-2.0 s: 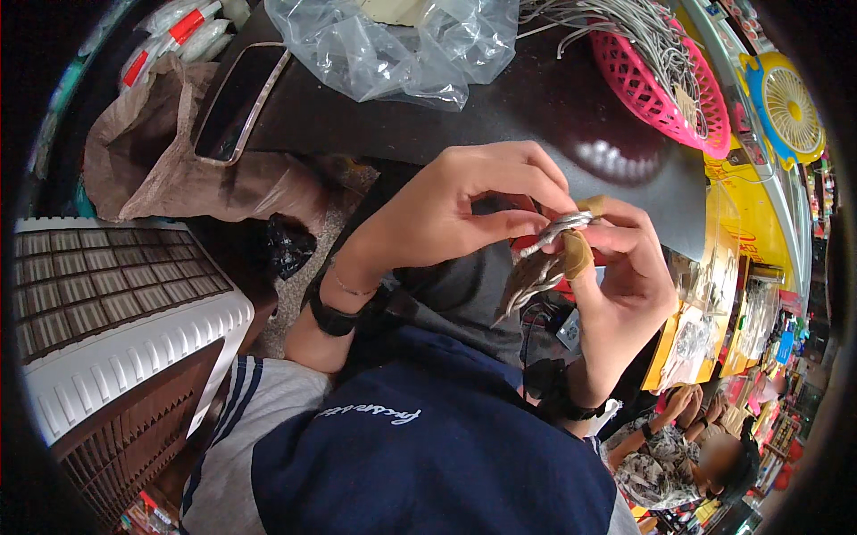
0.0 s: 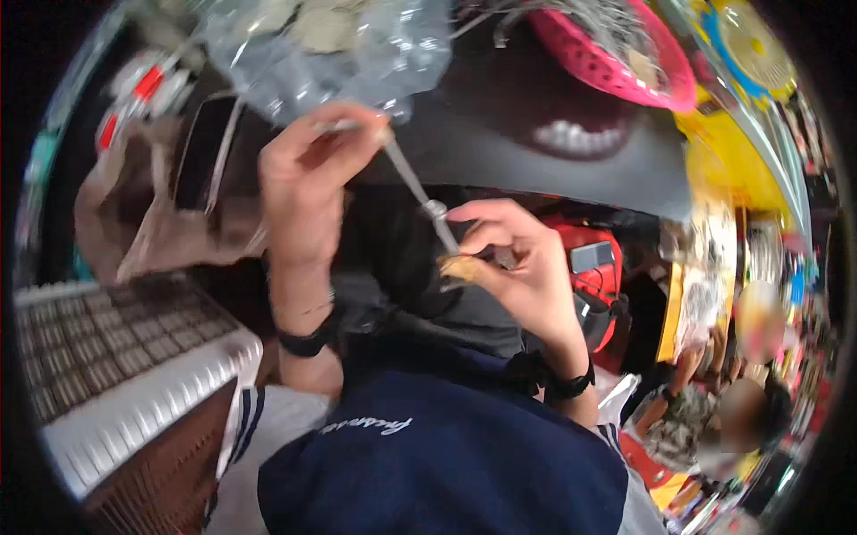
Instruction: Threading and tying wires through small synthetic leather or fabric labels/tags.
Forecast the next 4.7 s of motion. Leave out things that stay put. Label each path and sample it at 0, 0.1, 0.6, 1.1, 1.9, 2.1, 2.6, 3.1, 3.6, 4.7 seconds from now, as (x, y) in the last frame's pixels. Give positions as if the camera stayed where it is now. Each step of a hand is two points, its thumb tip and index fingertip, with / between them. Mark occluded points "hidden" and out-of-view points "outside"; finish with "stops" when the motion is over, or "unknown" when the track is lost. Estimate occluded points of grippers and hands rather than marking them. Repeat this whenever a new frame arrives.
tag with knotted grey cord: (439, 230) (491, 246) (737, 263) hidden hidden hidden hidden hidden hidden hidden
brown printed leather label: (643, 70) (643, 70) (643, 70) (643, 70) (627, 63) (638, 55) outside (380, 8) outside (393, 32)
beige backing card with holes: hidden hidden hidden hidden (333, 43) (334, 42) outside (327, 19) (382, 25) (331, 44)
left hand: (372, 137)/(371, 115) (365, 164)/(365, 126) (354, 145)/(355, 113) (333, 129)/(330, 108) (325, 70)/(315, 22) (329, 70)/(318, 25) (334, 16)/outside (392, 98)/outside (414, 90)/outside (423, 113)/outside
right hand: (459, 265)/(456, 222) (514, 262)/(511, 244) (749, 255)/(752, 255) (708, 179)/(710, 170) (623, 89)/(644, 81) (632, 80)/(654, 76) (495, 63)/outside (423, 92)/outside (498, 17)/outside (439, 51)/(467, 18)

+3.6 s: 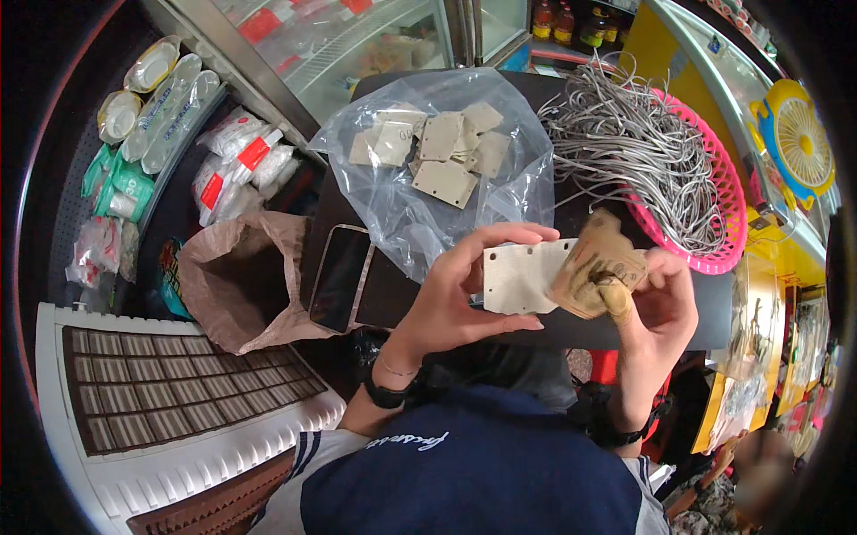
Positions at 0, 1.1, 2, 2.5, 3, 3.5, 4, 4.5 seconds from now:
brown printed leather label: (596, 272) (535, 300) (528, 292) (523, 293) (521, 291) (520, 295) (534, 257) (515, 251)
beige backing card with holes: (525, 277) (492, 292) (480, 285) hidden hidden hidden hidden (543, 286)
left hand: (540, 334)/(539, 241) (543, 352)/(547, 262) (533, 349)/(538, 248) (533, 347)/(539, 249) (530, 348)/(540, 251) (524, 358)/(537, 254) (527, 303)/(538, 251) (511, 258)/(510, 228)
right hand: (601, 289)/(628, 259) (558, 299)/(581, 274) (551, 344)/(551, 291) (552, 344)/(545, 292) (548, 347)/(544, 293) (544, 350)/(539, 299) (551, 316)/(554, 264) (616, 267)/(627, 231)

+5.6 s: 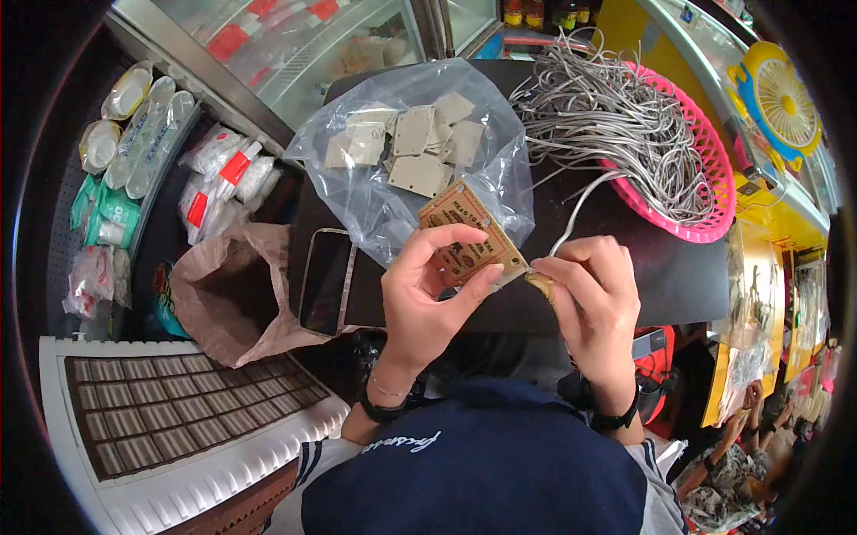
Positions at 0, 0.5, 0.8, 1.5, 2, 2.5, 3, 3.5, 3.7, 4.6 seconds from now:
brown printed leather label: (467, 235) (482, 245) (480, 243) (493, 248) (484, 235) (488, 239) (484, 235) (466, 223) (490, 213) (329, 247)
grey cord: (580, 205) (587, 211) (592, 211) (590, 213) (577, 214) (560, 196) (572, 204) (559, 212) (544, 228) (478, 225)
left hand: (494, 272)/(477, 234) (503, 283)/(489, 241) (502, 282)/(489, 240) (516, 288)/(504, 245) (512, 279)/(500, 242) (517, 275)/(505, 251) (512, 273)/(494, 247) (499, 255)/(479, 233) (515, 243)/(498, 223) (376, 263)/(330, 276)
right hand: (548, 287)/(547, 265) (545, 287)/(538, 267) (549, 289)/(539, 271) (539, 290)/(536, 274) (548, 286)/(542, 265) (544, 270)/(540, 257) (539, 266)/(542, 251) (522, 309)/(529, 297) (527, 392)/(525, 387) (544, 332)/(543, 300)

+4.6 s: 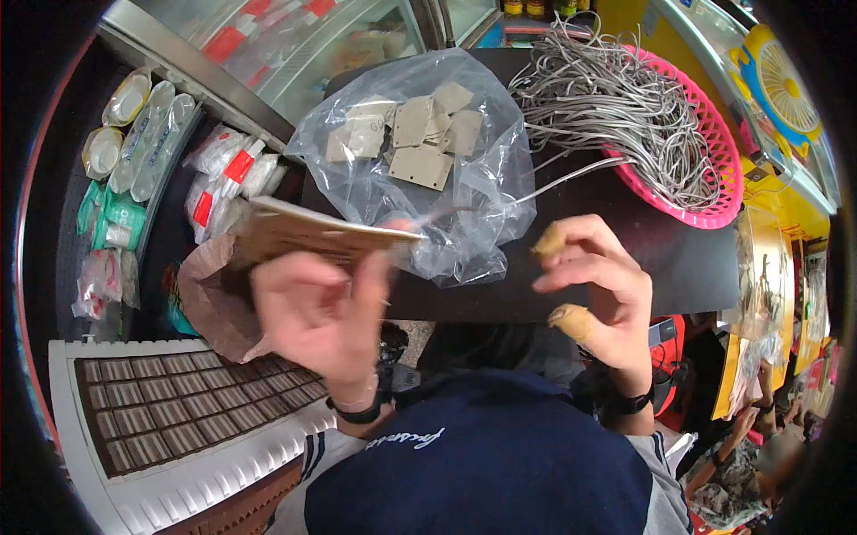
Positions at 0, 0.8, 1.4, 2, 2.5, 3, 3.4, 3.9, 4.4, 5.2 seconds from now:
brown printed leather label: (319, 238) (241, 221) (215, 238) (229, 232) (425, 220) (458, 233) (464, 233) (430, 225) (428, 233) (419, 230)
grey cord: (469, 210) (405, 249) (387, 260) (387, 262) (534, 284) (563, 242) (558, 245) (584, 250) (513, 249) (583, 255)
left hand: (367, 252)/(319, 266) (272, 221)/(249, 202) (227, 227)/(210, 220) (261, 228)/(230, 218) (486, 267)/(452, 235) (488, 280)/(474, 255) (496, 285)/(483, 240) (467, 273)/(414, 175) (470, 283)/(407, 175) (452, 271)/(393, 173)
right hand: (543, 320)/(540, 286) (532, 302)/(526, 325) (544, 299)/(536, 323) (545, 299)/(538, 299) (502, 288)/(505, 248) (531, 271)/(532, 245) (536, 279)/(542, 259) (747, 231)/(735, 265) (675, 264)/(671, 261) (723, 252)/(698, 240)

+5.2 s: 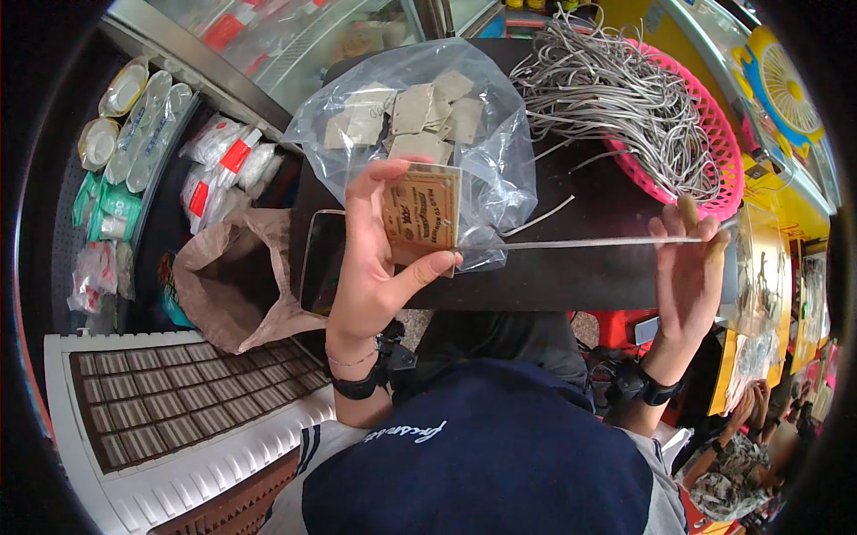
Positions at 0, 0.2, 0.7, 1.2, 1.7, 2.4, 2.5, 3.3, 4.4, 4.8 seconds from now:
brown printed leather label: (422, 214) (428, 223) (526, 283) (479, 248) (490, 257) (497, 260) (497, 260) (506, 266) (504, 258) (507, 259)
beige backing card with holes: hidden hidden (543, 242) (517, 222) (528, 225) (533, 227) (533, 227) (546, 232) (536, 216) (538, 218)
grey cord: (589, 242) (595, 240) (611, 218) (545, 302) (552, 308) (548, 313) (549, 313) (554, 318) (544, 297) (547, 295)
left hand: (455, 256)/(396, 155) (462, 266)/(417, 167) (523, 316)/(549, 254) (512, 320)/(454, 194) (517, 319)/(462, 194) (519, 322)/(472, 196) (519, 323)/(472, 197) (526, 328)/(475, 192) (518, 314)/(479, 207) (515, 309)/(503, 209)
right hand: (727, 244)/(702, 232) (740, 238)/(730, 207) (574, 240)/(581, 208) (574, 276)/(560, 258) (571, 272)/(551, 249) (561, 281)/(549, 258) (562, 281)/(549, 257) (562, 281)/(551, 260) (558, 284)/(548, 256) (556, 271)/(553, 254)

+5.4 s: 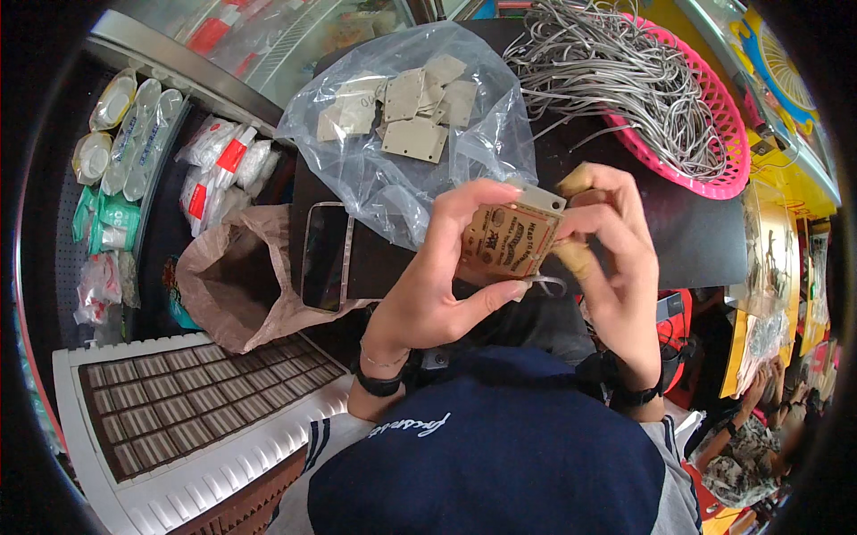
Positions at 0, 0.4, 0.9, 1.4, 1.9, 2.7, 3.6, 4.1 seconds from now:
brown printed leather label: (508, 242) (492, 248) (479, 251) (431, 283) (459, 340) (539, 45) outside outside
beige backing card with holes: (540, 201) (525, 214) (518, 219) (485, 270) (537, 350) hidden hidden hidden
grey cord: (549, 281) (631, 216) (634, 246) (623, 285) (595, 311) (744, 254) outside outside
left hand: (516, 291)/(499, 191) (503, 294)/(497, 202) (485, 302)/(487, 208) (444, 357)/(415, 194) (462, 443)/(469, 221) (577, 145)/outside outside (494, 3)/outside
right hand: (564, 243)/(561, 230) (759, 182)/(746, 151) (790, 226)/(781, 189) (788, 289)/(788, 258) (759, 300)/(771, 244) (796, 401)/(802, 384) outside outside

